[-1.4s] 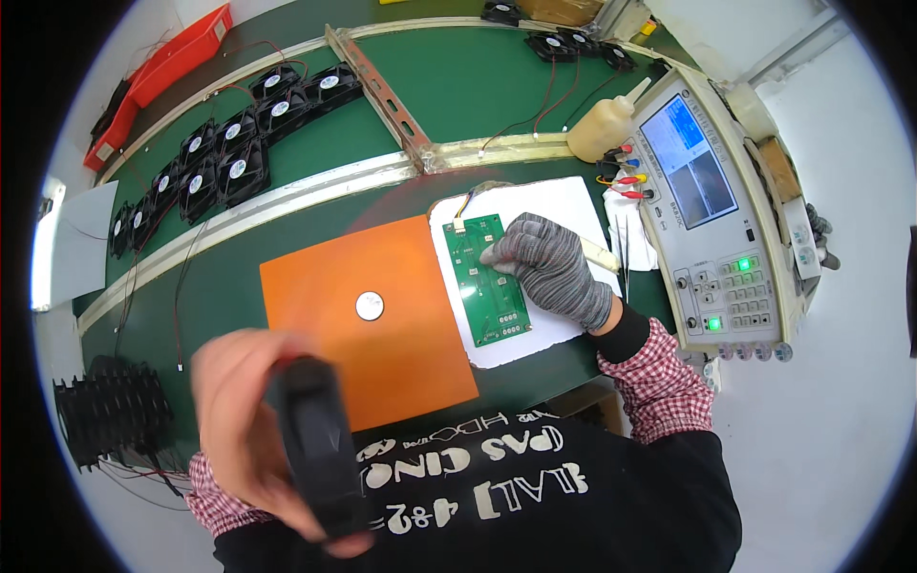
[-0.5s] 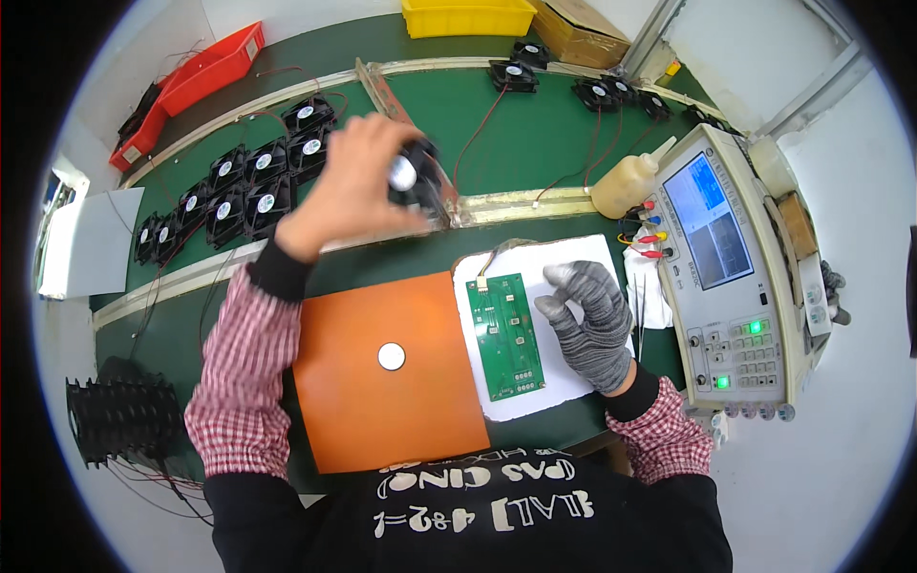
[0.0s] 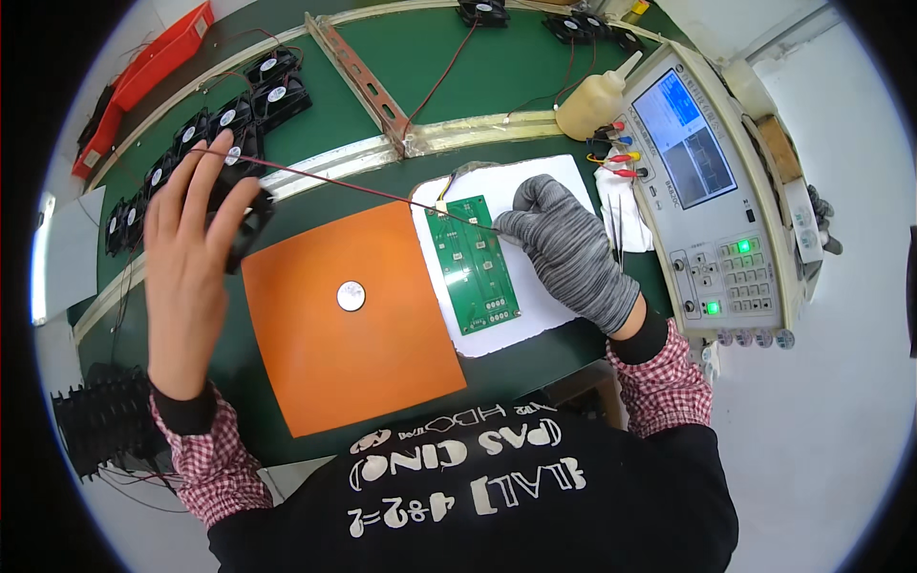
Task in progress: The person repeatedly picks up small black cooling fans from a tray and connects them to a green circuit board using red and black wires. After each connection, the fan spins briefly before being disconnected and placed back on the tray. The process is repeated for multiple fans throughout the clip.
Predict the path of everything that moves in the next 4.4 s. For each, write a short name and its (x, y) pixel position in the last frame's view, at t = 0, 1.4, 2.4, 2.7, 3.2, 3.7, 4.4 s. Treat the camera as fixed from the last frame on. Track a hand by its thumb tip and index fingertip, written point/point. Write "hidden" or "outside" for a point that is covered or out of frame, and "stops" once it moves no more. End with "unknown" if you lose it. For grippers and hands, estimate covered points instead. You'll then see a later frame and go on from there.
black cooling fan: (236, 218) (337, 535) (546, 20) stops
black cooling fan: (281, 99) (281, 99) (455, 357) (188, 169) (362, 276) (368, 279) (277, 487)
left hand: (224, 246)/(249, 194) (298, 477)/(209, 449) (372, 345)/(380, 357) (209, 235)/(199, 218) (384, 336)/(363, 226) (380, 335)/(367, 227) (252, 474)/(284, 419)
right hand: (499, 239)/(493, 226) (469, 266)/(464, 250) (469, 294)/(441, 245) (510, 230)/(497, 215) (486, 238)/(479, 225) (466, 258)/(485, 240) (464, 252)/(475, 238)

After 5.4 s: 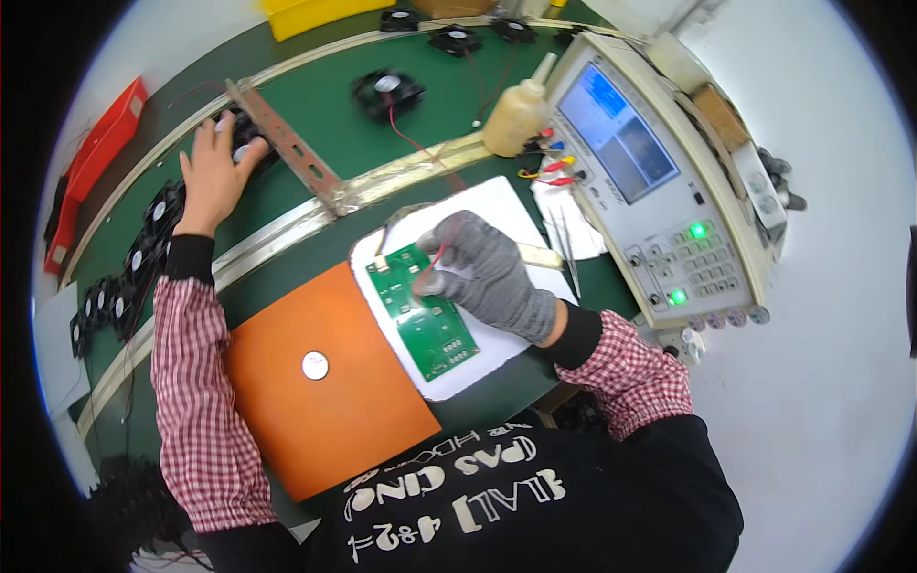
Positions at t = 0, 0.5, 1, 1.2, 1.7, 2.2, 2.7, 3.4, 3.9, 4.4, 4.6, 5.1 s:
black cooling fan: (249, 148) (370, 377) (249, 347) (329, 360) (338, 416) (252, 504) (384, 129) (388, 91) stops
black cooling fan: (220, 136) (220, 136) (220, 136) (220, 136) (220, 136) (220, 136) (220, 136) (242, 323) (347, 346) (350, 346) (340, 369) (275, 506)
left hand: (263, 158)/(238, 123) (341, 399)/(348, 358) (274, 367)/(224, 332) (351, 398)/(312, 316) (342, 434)/(295, 403) (287, 463)/(277, 440) (327, 202)/(257, 108) (258, 344)/(240, 272) (375, 399)/(339, 302) (371, 393)/(340, 303) (360, 404)/(321, 344) (290, 461)/(273, 421)
right hand: (421, 284)/(427, 253) (418, 350)/(369, 312) (439, 284)/(436, 272) (438, 284)/(431, 273) (434, 293)/(425, 291) (429, 294)/(424, 290) (430, 289)/(427, 283) (458, 293)/(437, 282) (440, 288)/(438, 276) (452, 294)/(429, 291) (444, 292)/(431, 287) (435, 292)/(429, 287)

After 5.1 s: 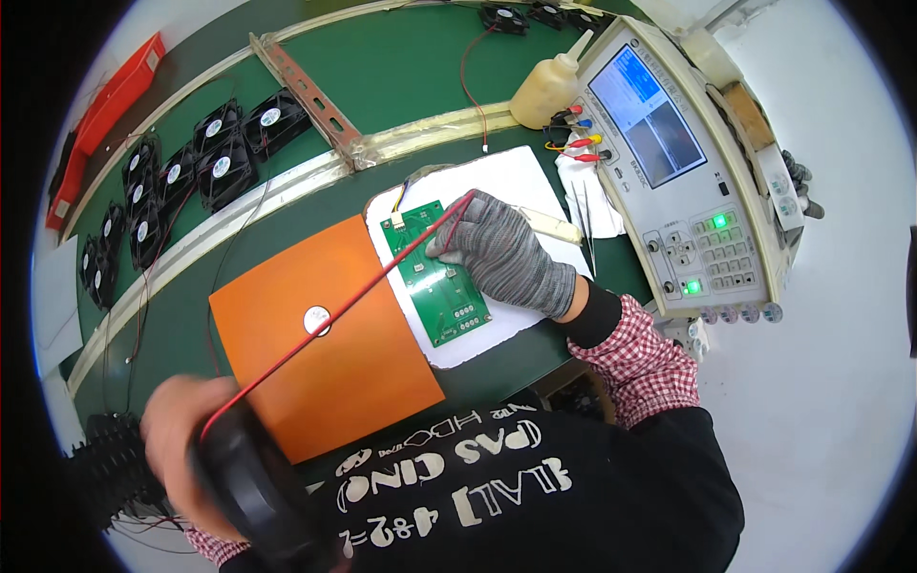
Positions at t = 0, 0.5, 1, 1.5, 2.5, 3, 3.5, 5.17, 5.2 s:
black cooling fan: (265, 487) (472, 22) stops
black cooling fan: (275, 122) (275, 121) (123, 242) (324, 310) (261, 483) (365, 119) (418, 36) stops
black cooling fan: (226, 172) (226, 172) (226, 172) (226, 172) (226, 172) (340, 277) (465, 370) (337, 289) (335, 287)
round white fan label sticker: hidden hidden hidden hidden hidden hidden (453, 382) (330, 292) (328, 290)
left hand: (283, 435)/(266, 390) (281, 141)/(262, 85) (142, 228)/(73, 208) (314, 307)/(298, 263) (225, 442)/(207, 398) (326, 186)/(282, 97) (384, 396)/(389, 397) (353, 336)/(298, 243) (350, 333)/(300, 241)
right hand: (445, 260)/(439, 253) (450, 232)/(451, 194) (481, 411)/(470, 399) (454, 247)/(438, 238) (440, 259)/(431, 258) (446, 251)/(442, 244) (431, 308)/(398, 252) (464, 249)/(450, 232) (468, 245)/(453, 224)

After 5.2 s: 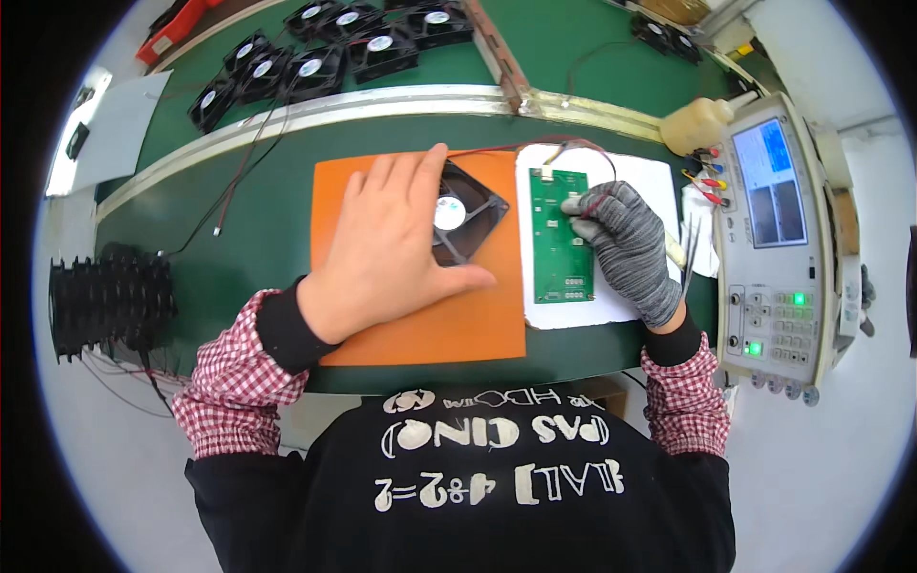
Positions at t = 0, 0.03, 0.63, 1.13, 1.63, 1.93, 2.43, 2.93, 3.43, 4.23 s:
black cooling fan: (456, 213) (455, 211) (415, 265) (453, 297) (458, 300) (458, 296) (452, 290) (460, 298) (444, 311) hidden
cream utility knife: (673, 254) (673, 254) (751, 217) (509, 277) (497, 279) (525, 315) (519, 328) (506, 339) (495, 359) (498, 305)
round white fan label sticker: (449, 213) (446, 211) (409, 263) (456, 293) (462, 296) (462, 317) (479, 342) (456, 351) (449, 380) (458, 309)
left hand: (449, 267)/(439, 151) (447, 264)/(440, 150) (405, 324)/(396, 195) (450, 348)/(439, 243) (459, 350)/(443, 249) (464, 348)/(442, 247) (467, 333)/(461, 347) (440, 298)/(436, 285) (439, 312)/(453, 271) unknown
right hand: (582, 228)/(578, 206) (587, 225)/(584, 200) (725, 232)/(730, 217) (505, 295)/(507, 268) (491, 300)/(500, 275) (472, 323)/(513, 300) (479, 357)/(514, 326) (475, 363)/(500, 331) (469, 384)/(490, 348) (483, 322)/(485, 293)

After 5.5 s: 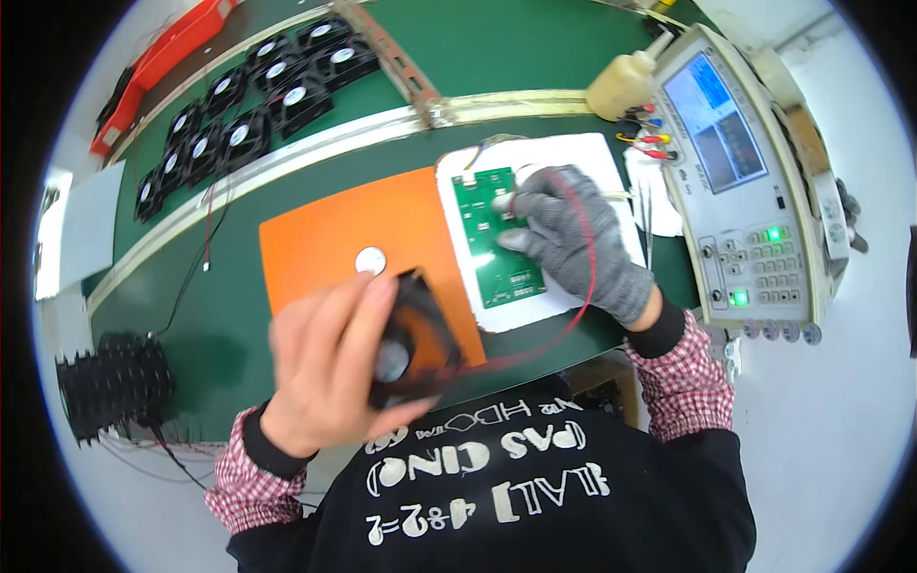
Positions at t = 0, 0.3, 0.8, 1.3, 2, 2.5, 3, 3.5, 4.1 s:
black cooling fan: (405, 348) (252, 413) outside stops
black cooling fan: (345, 62) (345, 62) (344, 57) (468, 347) (392, 261) (335, 393) (494, 87) (583, 7) (583, 7)
black cooling fan: (299, 102) (299, 102) (299, 102) (299, 102) (299, 102) (299, 102) (299, 102) (377, 123) (381, 308)
cream utility knife: hidden hidden hidden (609, 206) (609, 206) (609, 206) (631, 200) (648, 195) hidden
round white fan label sticker: (390, 360) (419, 206) (473, 36) (473, 36) hidden hidden hidden hidden hidden
left hand: (424, 400)/(379, 288) (320, 437)/(336, 309) (371, 72)/(363, 38) (385, 357)/(383, 353) (410, 321)/(380, 216) (367, 377)/(336, 307) (442, 135)/(430, 29) (373, 177)/(395, 84) (401, 363)/(405, 260)
right hand: (518, 229)/(518, 208) (498, 231)/(501, 218) (555, 189)/(554, 176) (491, 270)/(456, 224) (510, 224)/(514, 211) (505, 235)/(511, 218) (531, 216)/(539, 191) (654, 210)/(656, 189) (605, 232)/(596, 131)

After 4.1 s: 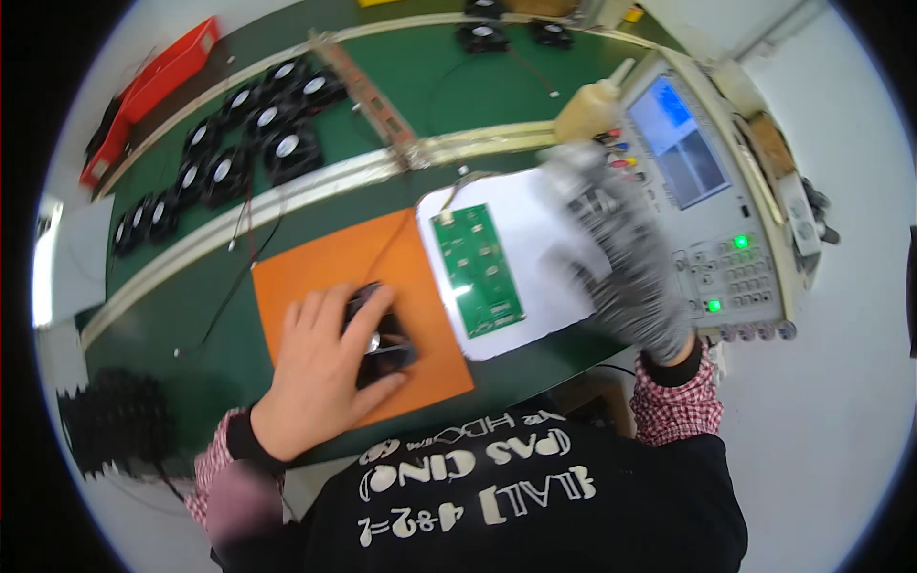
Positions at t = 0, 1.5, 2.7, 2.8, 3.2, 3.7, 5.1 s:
black cooling fan: (375, 337) (355, 461) (513, 41) (513, 41) (513, 41) (513, 41) hidden
black cooling fan: (291, 150) (291, 150) (440, 187) (315, 130) (356, 306) (381, 309) (473, 30)
black cooling fan: (318, 89) (318, 89) (318, 89) (318, 89) (318, 89) (318, 89) (330, 159)
left hand: (396, 388)/(395, 292) (349, 516)/(358, 454) (425, 209)/(414, 210) (324, 154)/(312, 145) (342, 296)/(329, 272) (397, 356)/(383, 257) (335, 206)/(332, 205)
right hand: (577, 256)/(562, 167) (488, 264)/(491, 249) (467, 347)/(448, 305) (493, 421)/(469, 403) (494, 262)/(489, 248) (499, 257)/(483, 253) (493, 262)/(508, 190)

